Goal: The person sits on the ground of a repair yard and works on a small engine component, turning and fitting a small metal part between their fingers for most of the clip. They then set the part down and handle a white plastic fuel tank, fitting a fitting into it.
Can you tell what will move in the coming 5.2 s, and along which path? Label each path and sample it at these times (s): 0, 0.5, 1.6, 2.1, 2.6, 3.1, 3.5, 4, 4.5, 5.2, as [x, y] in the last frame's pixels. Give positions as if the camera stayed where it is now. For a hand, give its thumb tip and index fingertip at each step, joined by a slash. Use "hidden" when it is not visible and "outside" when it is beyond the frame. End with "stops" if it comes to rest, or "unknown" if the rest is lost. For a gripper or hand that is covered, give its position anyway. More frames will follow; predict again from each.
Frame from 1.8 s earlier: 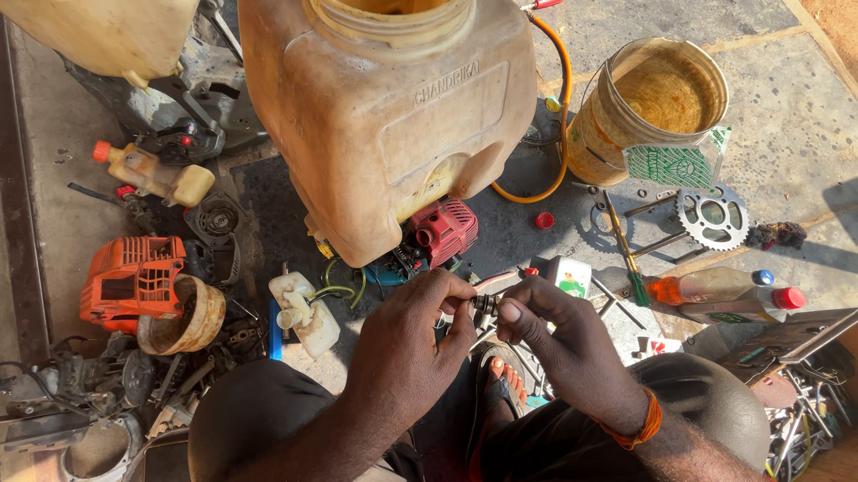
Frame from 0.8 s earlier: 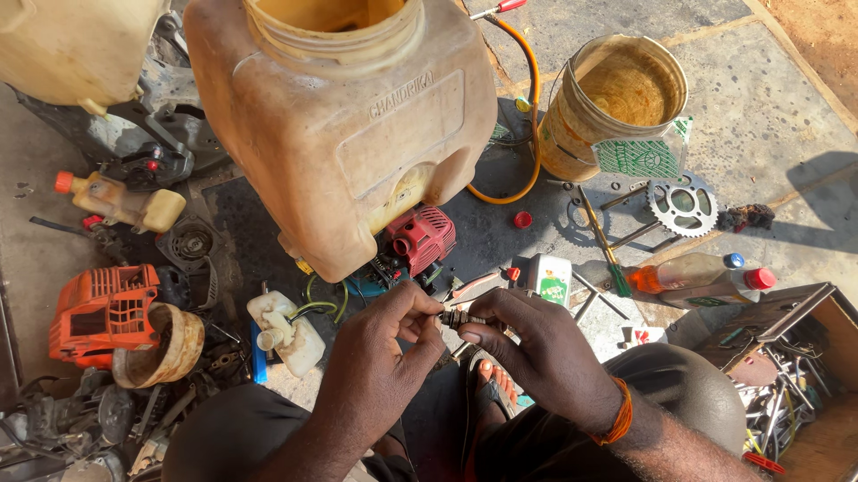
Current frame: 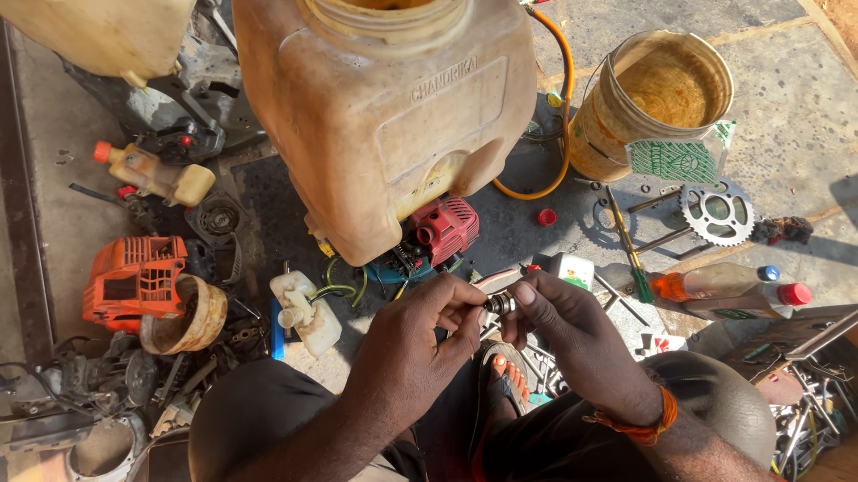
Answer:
spark plug: [500, 303] [500, 305] [498, 307] [500, 308] [496, 316] [497, 317] [498, 308] [494, 321] [496, 305] [506, 293]
left hand: [481, 316]/[474, 299] [479, 313]/[476, 301] [479, 311]/[480, 292] [481, 305]/[479, 297] [481, 308]/[481, 303] [483, 310]/[485, 305] [485, 312]/[486, 297] [480, 315]/[480, 306] [472, 303]/[463, 292] [495, 317]/[493, 279]
right hand: [525, 292]/[510, 317] [528, 293]/[509, 327] [523, 290]/[521, 343] [525, 312]/[506, 358] [516, 318]/[487, 355] [510, 327]/[482, 349] [509, 329]/[492, 333] [510, 334]/[495, 360] [514, 316]/[501, 339] [502, 320]/[510, 303]

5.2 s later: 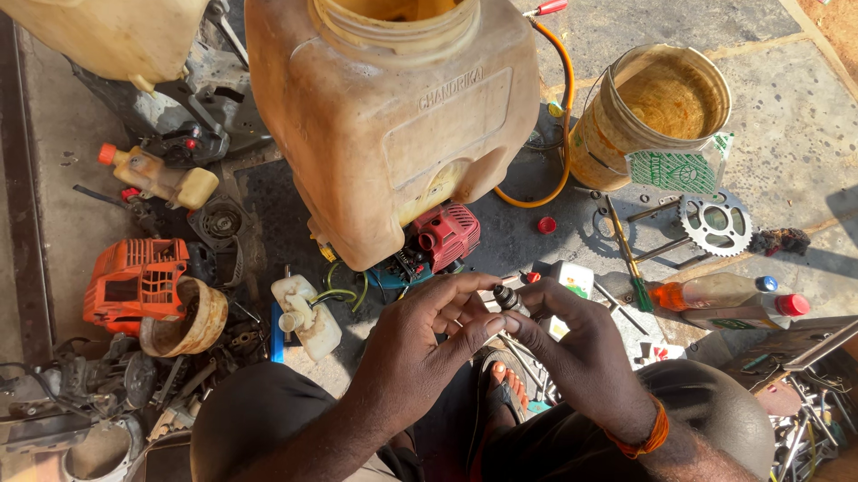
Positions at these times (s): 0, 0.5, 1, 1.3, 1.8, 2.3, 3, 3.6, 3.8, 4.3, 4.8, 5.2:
spark plug: [508, 299] [500, 304] [483, 299] [428, 258] [407, 261] [415, 274] [425, 321] [443, 334] [434, 334] [413, 333] stops
white plastic fuel tank with hoses: [307, 316] [307, 316] [307, 316] [307, 316] [307, 316] [307, 316] [307, 316] [307, 316] [307, 316] [308, 321] [312, 320] [333, 334]
left hand: [498, 322]/[495, 285] [490, 315]/[492, 289] [481, 304]/[472, 285] [422, 271]/[433, 251] [388, 282]/[406, 254] [409, 304]/[403, 278] [423, 348]/[407, 330] [378, 317]/[363, 304] [336, 315]/[321, 310] [312, 278]/[246, 290] [328, 292]/[291, 308] [340, 313]/[318, 316]
right hand: [504, 326]/[512, 309] [495, 333]/[507, 304] [504, 330]/[509, 299] [526, 309]/[529, 292] [514, 300]/[521, 283] [504, 307]/[505, 291] [464, 366]/[450, 318] [410, 330]/[416, 327] [407, 348]/[424, 338] [482, 259]/[483, 261] [750, 373]/[757, 357] [756, 451]/[737, 401]

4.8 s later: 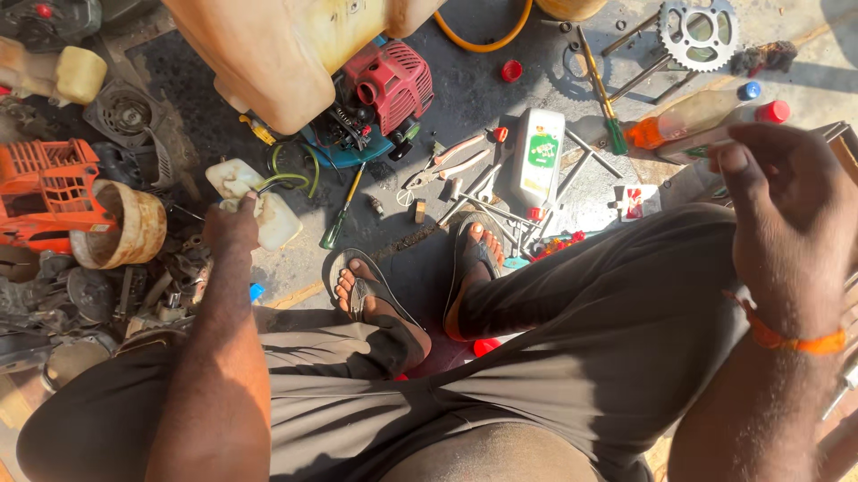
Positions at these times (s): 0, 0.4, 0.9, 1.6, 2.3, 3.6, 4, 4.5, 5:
white plastic fuel tank with hoses: [256, 204] [276, 208] [304, 235] [310, 234] [314, 230] [391, 237] [469, 251] [433, 312] [418, 315]
dark dirty rag: hidden hidden hidden [683, 333] [661, 341] [811, 242] [601, 205] [459, 251] [447, 244]
left hand: [265, 169]/[230, 195] [276, 184]/[257, 194] [304, 237]/[290, 230] [346, 222]/[329, 193] [303, 233]/[294, 211] [395, 247]/[378, 218] [478, 274]/[466, 229] [455, 313]/[417, 296] [446, 295]/[414, 294]
right hand: [729, 151]/[739, 135] [726, 238]/[710, 196] [679, 199]/[668, 171] [698, 281]/[698, 276] [682, 329]/[691, 346] [822, 258]/[826, 247] [586, 229]/[572, 212] [481, 277]/[455, 256] [458, 264]/[442, 253]

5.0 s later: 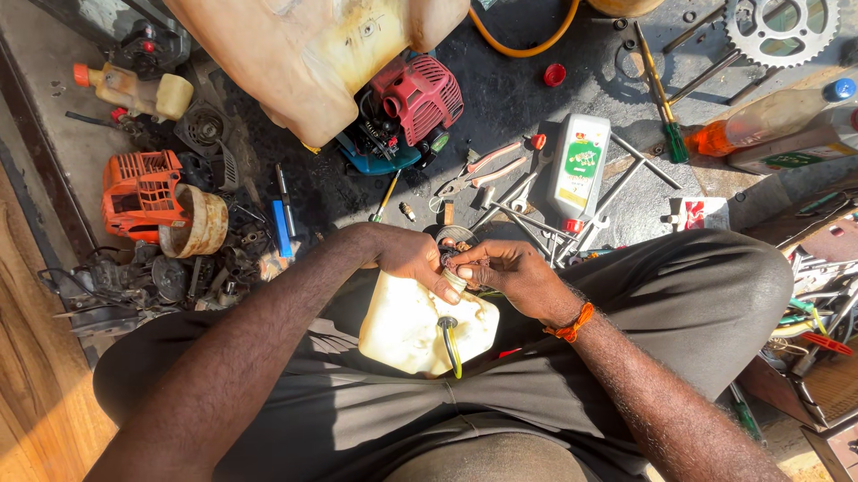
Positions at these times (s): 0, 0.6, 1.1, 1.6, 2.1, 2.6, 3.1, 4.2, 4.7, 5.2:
white plastic fuel tank with hoses: [426, 321] [421, 310] [416, 307] [415, 300] [423, 290] [456, 263] [459, 266] [456, 273] [458, 265] [453, 272]
dark dirty rag: [453, 254] [453, 247] [451, 246] [458, 242] [460, 233] [479, 224] [503, 217] [482, 228] [482, 214] [469, 219]
left hand: [451, 304]/[425, 301] [455, 291]/[424, 290] [456, 283]/[428, 279] [459, 273]/[431, 276] [460, 271]/[435, 266] [463, 276]/[443, 239] [464, 276]/[456, 239] [475, 256]/[464, 246] [473, 243]/[459, 249] [470, 240]/[458, 240]
right hand: [465, 275]/[451, 263] [462, 263]/[449, 253] [464, 256]/[447, 246] [466, 250]/[449, 242] [474, 246]/[458, 235] [497, 225]/[477, 219] [535, 212]/[514, 204] [486, 242]/[484, 231] [487, 233]/[484, 221] [471, 240]/[465, 226]

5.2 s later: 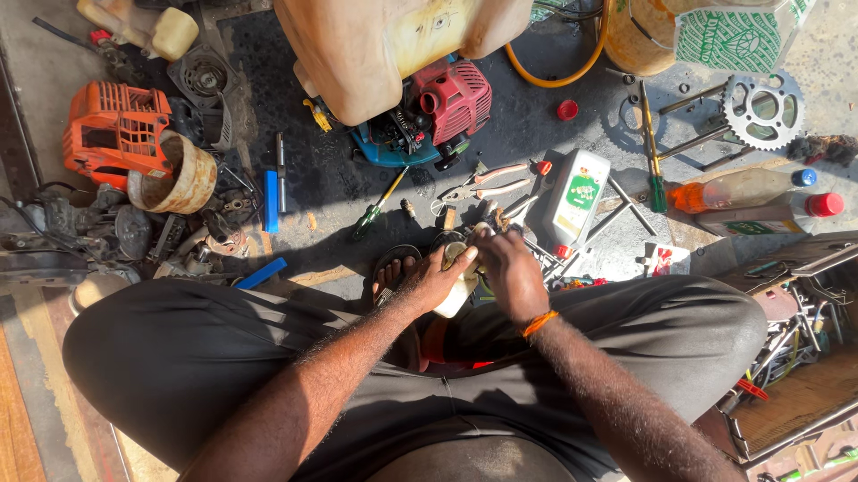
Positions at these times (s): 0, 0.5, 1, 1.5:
white plastic fuel tank with hoses: [459, 277] [470, 225] [444, 175] [446, 182]
dark dirty rag: [488, 228] [482, 244] [454, 218] [460, 235]
left hand: [486, 248]/[464, 247] [475, 200]/[477, 188] [447, 166]/[454, 150] [446, 177]/[453, 162]
right hand: [482, 248]/[478, 234] [470, 273]/[464, 250] [455, 244]/[447, 218] [453, 255]/[439, 233]

